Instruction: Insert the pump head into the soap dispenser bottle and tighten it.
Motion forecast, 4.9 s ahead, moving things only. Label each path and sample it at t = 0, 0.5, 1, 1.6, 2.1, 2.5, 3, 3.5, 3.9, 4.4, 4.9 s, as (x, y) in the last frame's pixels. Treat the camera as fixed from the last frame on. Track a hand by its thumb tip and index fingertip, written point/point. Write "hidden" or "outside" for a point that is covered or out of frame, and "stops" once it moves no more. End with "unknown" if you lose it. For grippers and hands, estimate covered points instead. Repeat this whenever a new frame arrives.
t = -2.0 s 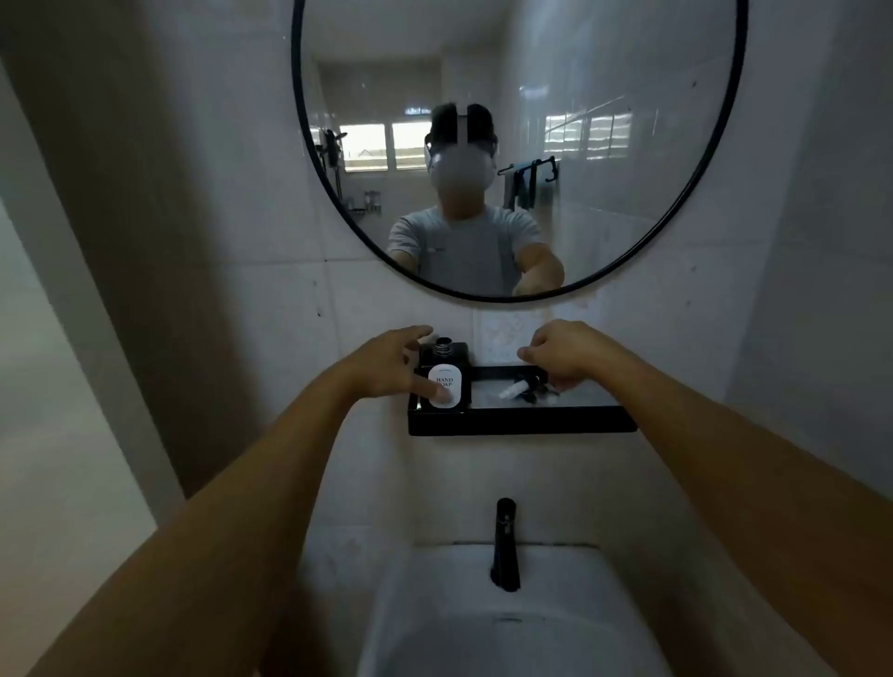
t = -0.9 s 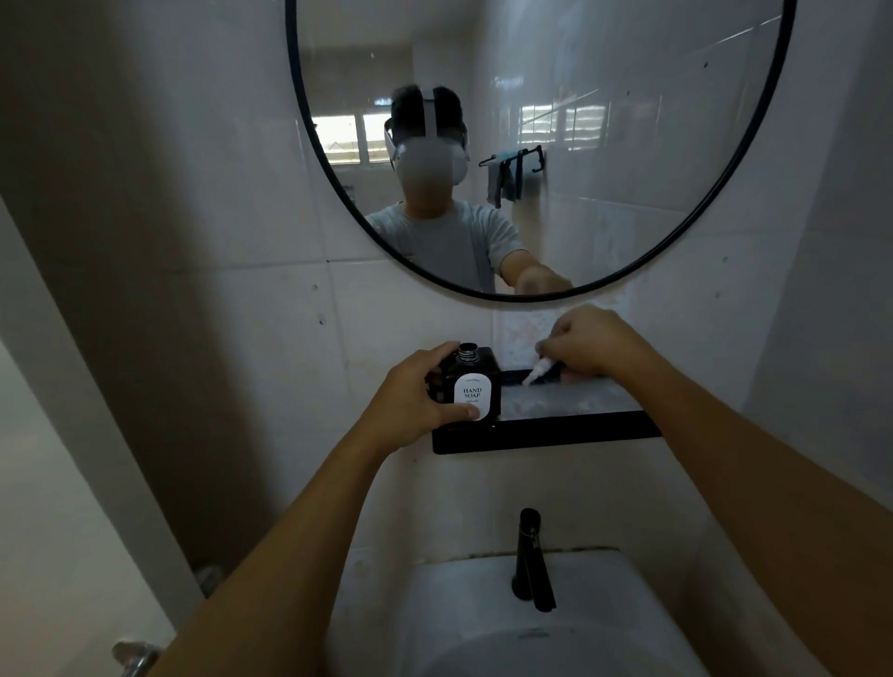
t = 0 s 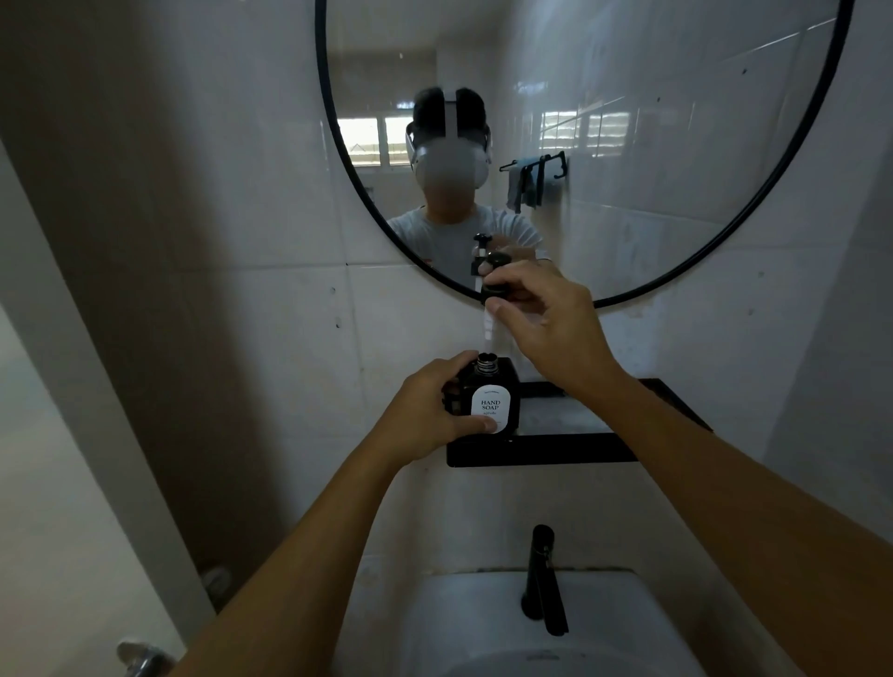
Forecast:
black pump head with white tube: (494, 292) (489, 322) (487, 335) (487, 341) stops
right hand: (494, 301)/(490, 280) (492, 328)/(486, 310) (488, 344)/(483, 326) (498, 345)/(498, 333) (483, 354)/(472, 341) (485, 358)/(477, 341) (480, 358)/(474, 338) (478, 356)/(479, 338) (473, 358)/(487, 342) (473, 360)/(489, 347) (474, 362)/(482, 349)

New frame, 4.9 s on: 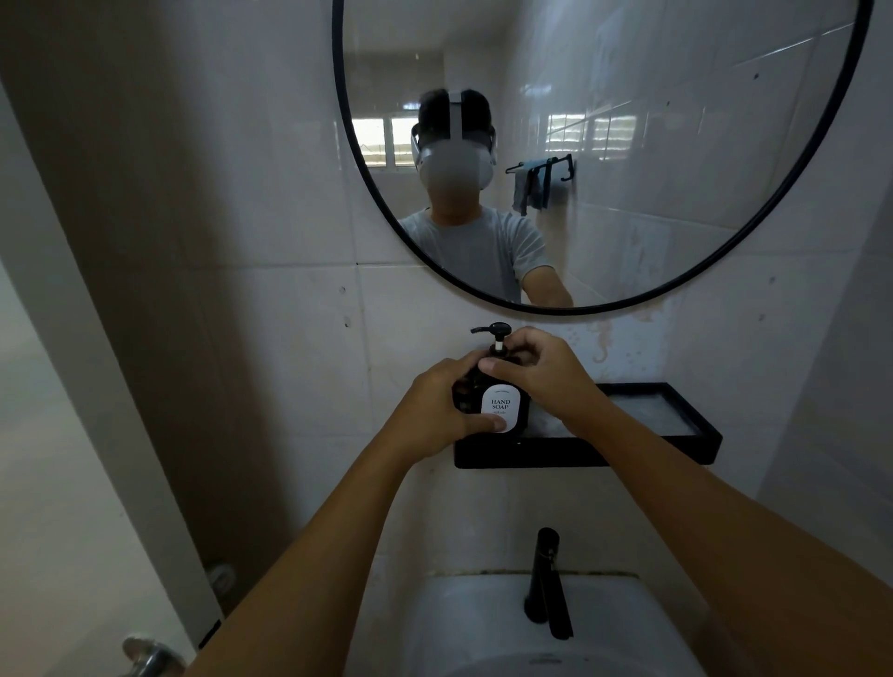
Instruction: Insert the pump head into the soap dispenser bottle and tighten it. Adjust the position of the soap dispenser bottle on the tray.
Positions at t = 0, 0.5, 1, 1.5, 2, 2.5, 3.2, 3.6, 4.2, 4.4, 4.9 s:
black hand soap bottle: (498, 399) (498, 398) (497, 397) (497, 396) (497, 396) (497, 397) (497, 397) (498, 395) (504, 392) (535, 381) (638, 390)
black pump head with white tube: (500, 343) (499, 343) (499, 342) (499, 342) (498, 343) (499, 343) (499, 343) (498, 342) (504, 338) (536, 326) (638, 335)
left hand: (504, 422)/(494, 353) (503, 420)/(491, 351) (504, 419)/(494, 351) (504, 420)/(485, 347) (502, 420)/(481, 347) (503, 420)/(486, 345) (502, 418)/(480, 348) (494, 403)/(464, 328) (498, 417)/(494, 355) (533, 409)/(521, 342) (637, 417)/(614, 349)
right hand: (484, 363)/(492, 350) (484, 363)/(492, 351) (487, 363)/(501, 347) (497, 363)/(488, 344) (496, 360)/(489, 351) (494, 359)/(486, 349) (488, 360)/(492, 351) (520, 389)/(520, 343) (525, 407)/(519, 350) (561, 397)/(545, 338) (669, 406)/(647, 348)

